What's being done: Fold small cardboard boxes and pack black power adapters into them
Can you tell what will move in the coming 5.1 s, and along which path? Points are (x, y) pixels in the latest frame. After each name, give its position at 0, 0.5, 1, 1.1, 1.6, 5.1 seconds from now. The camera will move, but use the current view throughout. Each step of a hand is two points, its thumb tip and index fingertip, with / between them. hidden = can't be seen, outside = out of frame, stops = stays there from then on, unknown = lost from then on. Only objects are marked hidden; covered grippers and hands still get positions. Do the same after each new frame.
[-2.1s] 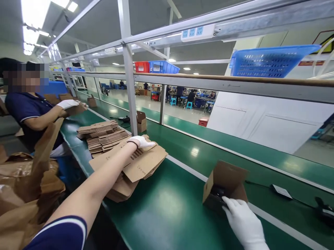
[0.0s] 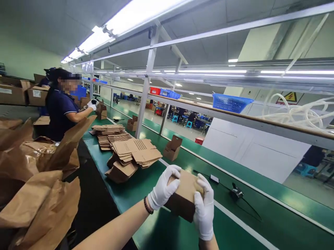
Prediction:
small brown cardboard box: (184, 194) (197, 193) (174, 179) (172, 182) (182, 189) (179, 171)
black power adapter with cable: hidden hidden hidden (321, 227) (321, 227) (235, 187)
left hand: (179, 180)/(179, 180) (194, 206)/(195, 185) (159, 166)/(162, 166) (158, 169)/(159, 169) (173, 179)/(179, 177) (202, 194)/(202, 189)
right hand: (196, 191)/(193, 186) (209, 194)/(204, 190) (194, 188)/(193, 183) (193, 192)/(191, 189) (198, 191)/(203, 195) (245, 196)/(231, 191)

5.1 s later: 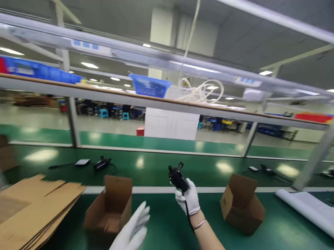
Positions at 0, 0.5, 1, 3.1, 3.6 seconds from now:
small brown cardboard box: (111, 212) (111, 212) (111, 212) (130, 214) (129, 218)
black power adapter with cable: (178, 178) outside outside (116, 242) (123, 236)
left hand: (150, 218)/(150, 204) (77, 234)/(99, 218) outside (125, 249)/(113, 202) outside
right hand: (186, 178)/(176, 180) outside outside (109, 247)/(110, 237) outside

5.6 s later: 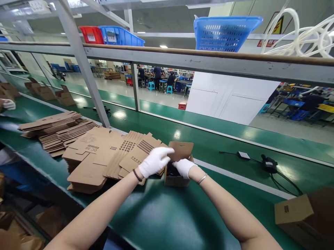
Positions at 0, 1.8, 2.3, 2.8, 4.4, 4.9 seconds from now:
small brown cardboard box: (178, 167) (129, 122) stops
stack of flat cardboard box blanks: (135, 156) (135, 157) (164, 172) (153, 181) (136, 184) (136, 184)
left hand: (165, 162)/(169, 159) (132, 150)/(128, 147) (143, 165)/(153, 165) (122, 173)/(126, 171) (189, 163)/(175, 167) unknown

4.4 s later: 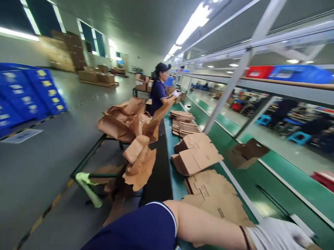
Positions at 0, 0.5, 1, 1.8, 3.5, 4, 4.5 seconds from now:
small brown cardboard box: hidden hidden outside (283, 229) outside stops

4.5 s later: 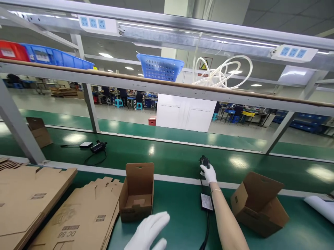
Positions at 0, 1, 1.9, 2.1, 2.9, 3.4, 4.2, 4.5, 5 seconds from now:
small brown cardboard box: (137, 194) (137, 194) (140, 196) (140, 194) (135, 193) (137, 195) (135, 194) (135, 194) (123, 199)
black power adapter with cable: (205, 163) outside (114, 205) (124, 208) (127, 211) (131, 214) (127, 207) (129, 202) (112, 208)
right hand: (202, 165)/(206, 164) outside/(146, 237) (137, 194)/(131, 181) (140, 201)/(134, 195) outside/(156, 229) (184, 195)/(175, 186) (143, 193)/(146, 194) (148, 192)/(145, 192) (141, 206)/(145, 202)

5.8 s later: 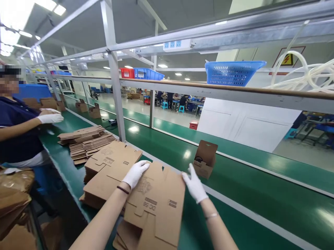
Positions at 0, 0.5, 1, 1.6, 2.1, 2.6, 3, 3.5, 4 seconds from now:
small brown cardboard box: (156, 205) (181, 203) (182, 194) (186, 209) (194, 199) (197, 200) (173, 167) (175, 175) (164, 168)
left hand: (151, 162)/(152, 164) (180, 189)/(183, 180) (171, 186)/(171, 183) (171, 183)/(167, 178) (187, 196)/(186, 193) (191, 208)/(190, 196) (154, 161)/(148, 152) (153, 165)/(153, 157) (144, 164)/(146, 155)
right hand: (185, 171)/(192, 163) (197, 174)/(195, 168) (204, 193)/(195, 172) (210, 192)/(192, 173) (214, 211)/(205, 197) (217, 212)/(208, 213) (220, 177)/(216, 168) (204, 183)/(200, 174) (212, 186)/(211, 183)

